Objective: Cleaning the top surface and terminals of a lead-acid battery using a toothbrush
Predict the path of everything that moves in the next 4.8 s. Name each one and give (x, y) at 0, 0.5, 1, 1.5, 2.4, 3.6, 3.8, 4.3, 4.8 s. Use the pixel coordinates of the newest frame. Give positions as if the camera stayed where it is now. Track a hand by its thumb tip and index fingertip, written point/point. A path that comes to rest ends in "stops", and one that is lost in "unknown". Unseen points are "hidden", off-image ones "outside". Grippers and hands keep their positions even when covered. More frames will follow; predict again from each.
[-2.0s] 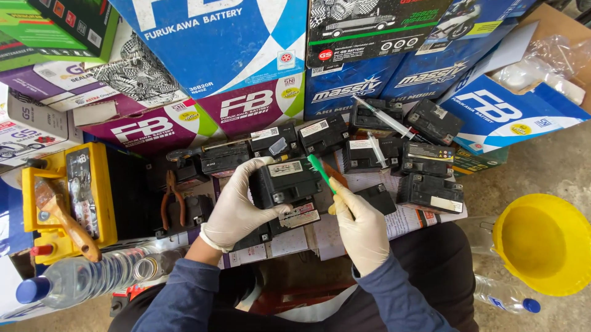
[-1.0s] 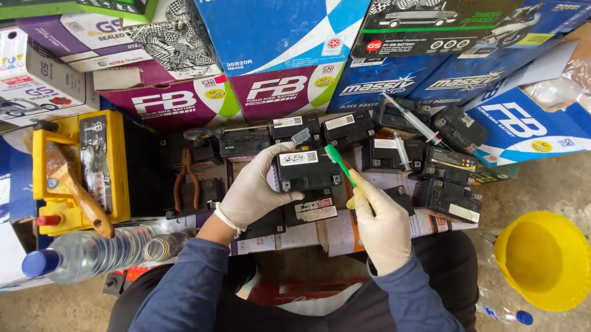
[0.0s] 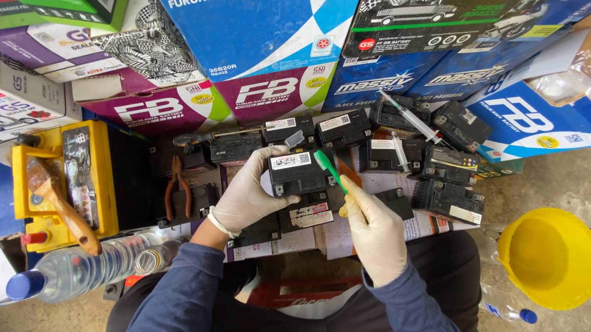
green toothbrush: (341, 182) (317, 196) (349, 185) (342, 182) (348, 187) (304, 188) (338, 181) (341, 176) (319, 181)
left hand: (296, 199)/(284, 151) (300, 203)/(291, 151) (283, 173)/(295, 155) (284, 172)/(294, 153) (282, 172)/(294, 153) (276, 178)/(283, 146) (274, 179)/(282, 150) stops
right hand: (349, 203)/(344, 179) (325, 219)/(322, 193) (356, 208)/(356, 182) (352, 200)/(347, 178) (358, 211)/(356, 183) (311, 208)/(308, 183) (347, 204)/(345, 175) (351, 196)/(345, 176) (328, 199)/(319, 179)

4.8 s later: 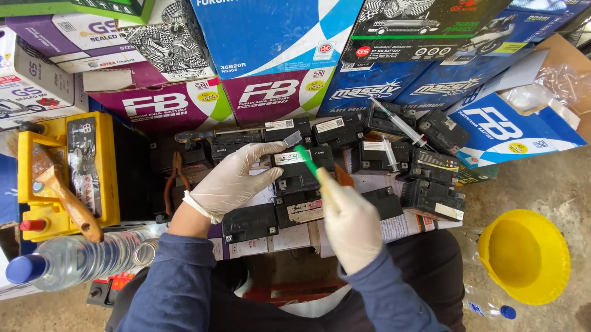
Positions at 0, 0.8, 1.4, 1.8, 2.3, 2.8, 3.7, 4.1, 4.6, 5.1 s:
green toothbrush: (319, 173) (331, 177) (338, 174) (334, 174) (317, 186) (337, 172) (317, 182) (333, 176) (326, 181) (338, 171)
left hand: (279, 171)/(285, 146) (279, 174)/(287, 147) (279, 173)/(288, 149) (289, 175)/(293, 145) (300, 198)/(296, 149) stops
right hand: (327, 191)/(319, 172) (337, 199)/(338, 173) (346, 197)/(344, 169) (343, 196)/(337, 170) (328, 209)/(320, 182) (346, 194)/(344, 166) (326, 206)/(322, 174) (339, 198)/(339, 168) (333, 204)/(331, 175) (354, 196)/(341, 169)

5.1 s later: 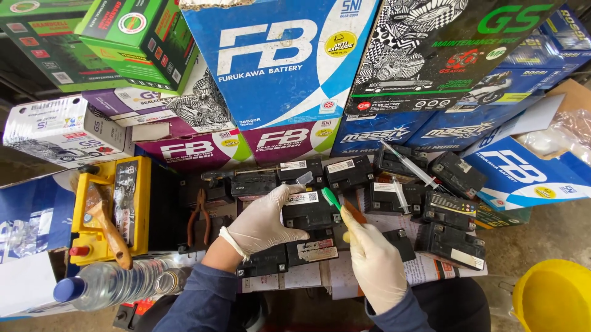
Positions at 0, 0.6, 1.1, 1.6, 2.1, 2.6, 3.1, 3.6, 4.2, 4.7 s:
green toothbrush: (344, 213) (349, 223) (348, 210) (344, 204) (343, 210) (334, 206) (340, 212) (335, 213) (321, 235) (325, 237)
right hand: (360, 238)/(346, 211) (362, 248)/(351, 220) (361, 232)/(351, 209) (357, 226)/(344, 201) (355, 232)/(343, 205) (349, 226)/(335, 202) (353, 232)/(341, 207) (348, 235)/(337, 209) (335, 249)/(322, 231) (348, 258)/(327, 233)

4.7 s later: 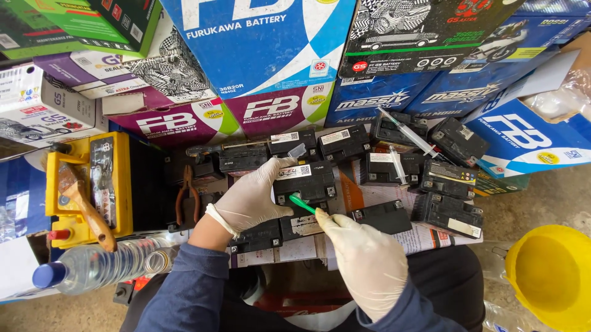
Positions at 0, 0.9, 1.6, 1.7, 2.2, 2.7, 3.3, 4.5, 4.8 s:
green toothbrush: (319, 214) (315, 215) (338, 209) (342, 222) (360, 226) (329, 144) (332, 142) stops
left hand: (291, 214)/(295, 165) (294, 212)/(295, 164) (291, 213)/(296, 163) (292, 213)/(295, 163) (292, 213)/(296, 164) (294, 213)/(298, 162) (311, 207)/(301, 149) (274, 188)/(285, 161) (274, 187)/(286, 161)
right hand: (342, 235)/(321, 210) (332, 233)/(316, 208) (340, 232)/(345, 210) (344, 243)/(347, 223) (366, 243)/(366, 224) (330, 146)/(326, 141) (349, 149)/(345, 139) (339, 182)/(335, 174) (336, 183)/(335, 175)

